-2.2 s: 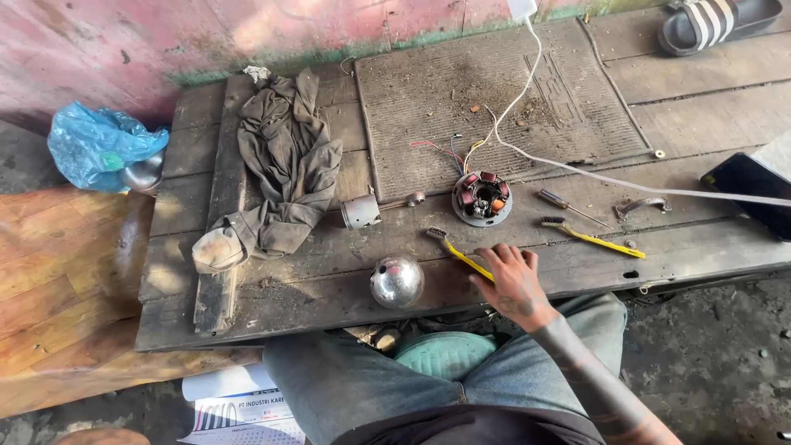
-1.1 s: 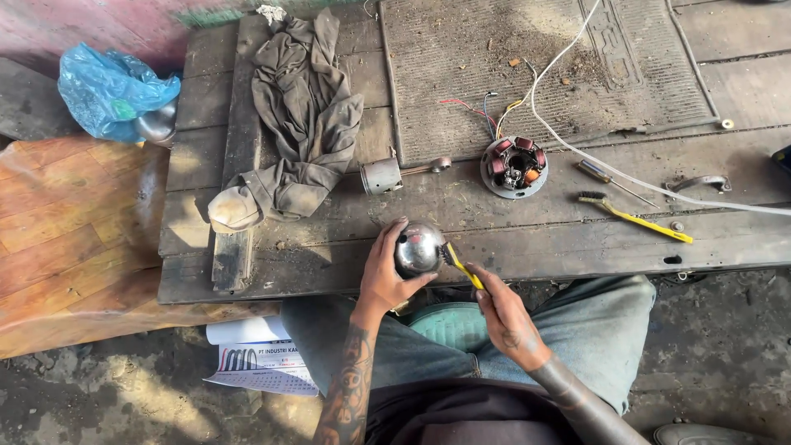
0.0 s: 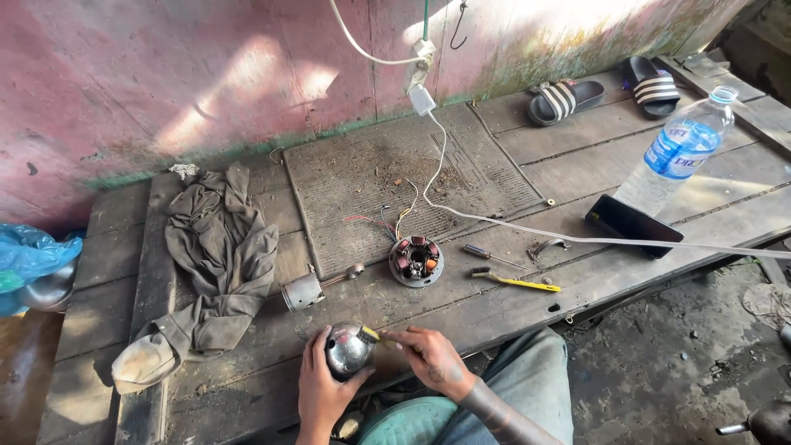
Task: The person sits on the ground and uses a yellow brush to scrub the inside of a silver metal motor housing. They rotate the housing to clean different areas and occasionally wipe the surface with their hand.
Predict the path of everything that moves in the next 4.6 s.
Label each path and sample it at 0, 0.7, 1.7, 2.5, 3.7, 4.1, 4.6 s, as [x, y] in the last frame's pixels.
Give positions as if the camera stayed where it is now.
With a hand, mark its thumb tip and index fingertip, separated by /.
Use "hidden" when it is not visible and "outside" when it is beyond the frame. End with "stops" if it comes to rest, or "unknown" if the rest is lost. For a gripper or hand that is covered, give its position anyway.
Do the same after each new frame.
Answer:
yellow-handled wire brush: [377, 336] [379, 351] [399, 314] [401, 299] stops
right hand: [399, 349]/[379, 337] [401, 353]/[384, 343] [391, 334]/[387, 326] [394, 331]/[383, 328] [399, 334]/[384, 332] stops

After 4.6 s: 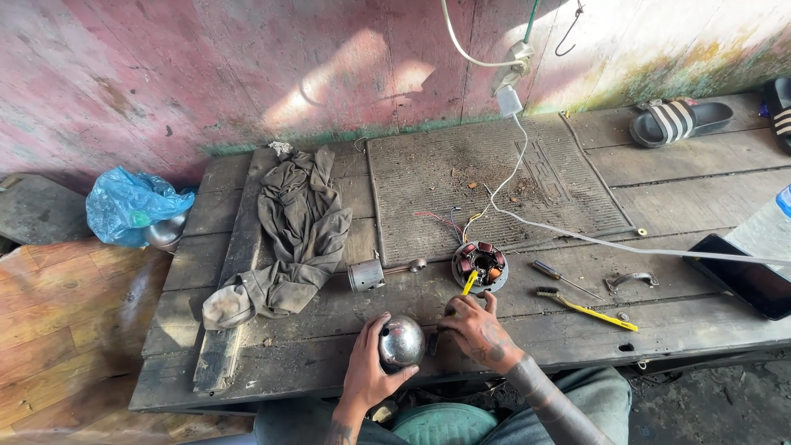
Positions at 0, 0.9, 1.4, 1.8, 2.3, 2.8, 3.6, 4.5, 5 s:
yellow-handled wire brush: [459, 303] [456, 311] [459, 306] [452, 303] [453, 308] [454, 309] [461, 306] [457, 320] [457, 303]
right hand: [455, 333]/[440, 329] [452, 339]/[439, 335] [453, 336]/[444, 330] [445, 338]/[441, 333] [450, 341]/[442, 332] [451, 344]/[443, 335] [445, 341]/[444, 336] [443, 349]/[442, 344] [441, 335]/[441, 329]

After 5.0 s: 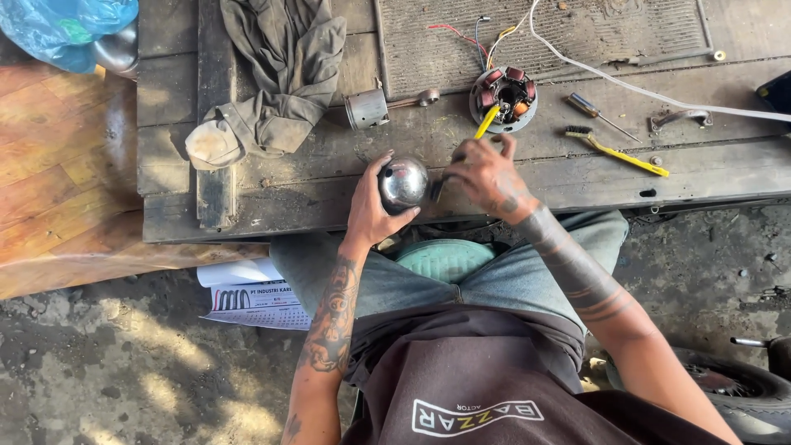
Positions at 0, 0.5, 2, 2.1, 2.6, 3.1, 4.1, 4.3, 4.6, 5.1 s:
yellow-handled wire brush: [472, 142] [473, 125] [455, 146] [467, 130] [476, 154] [444, 187] [439, 181] [440, 208] [439, 203] [442, 191]
right hand: [450, 177]/[451, 171] [445, 169]/[449, 164] [436, 184]/[440, 175] [438, 178]/[443, 170] [480, 168]/[476, 153] [450, 195]/[445, 168] [444, 194]/[443, 165] [441, 211]/[441, 178] [444, 212]/[439, 183] [445, 199]/[444, 168]

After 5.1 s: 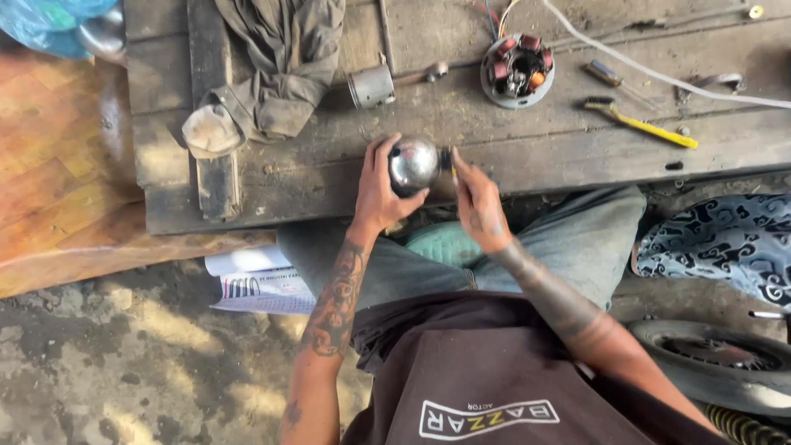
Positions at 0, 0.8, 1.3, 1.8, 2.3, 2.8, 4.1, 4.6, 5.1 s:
yellow-handled wire brush: [454, 173] [461, 212] [462, 225] [465, 209] [463, 209] [462, 216] [462, 205] [461, 212] [463, 213]
right hand: [456, 181]/[455, 148] [454, 181]/[449, 161] [455, 183]/[449, 174] [453, 175]/[453, 167] [452, 172]/[453, 158] [450, 179]/[450, 167] [448, 175]/[451, 158] stops

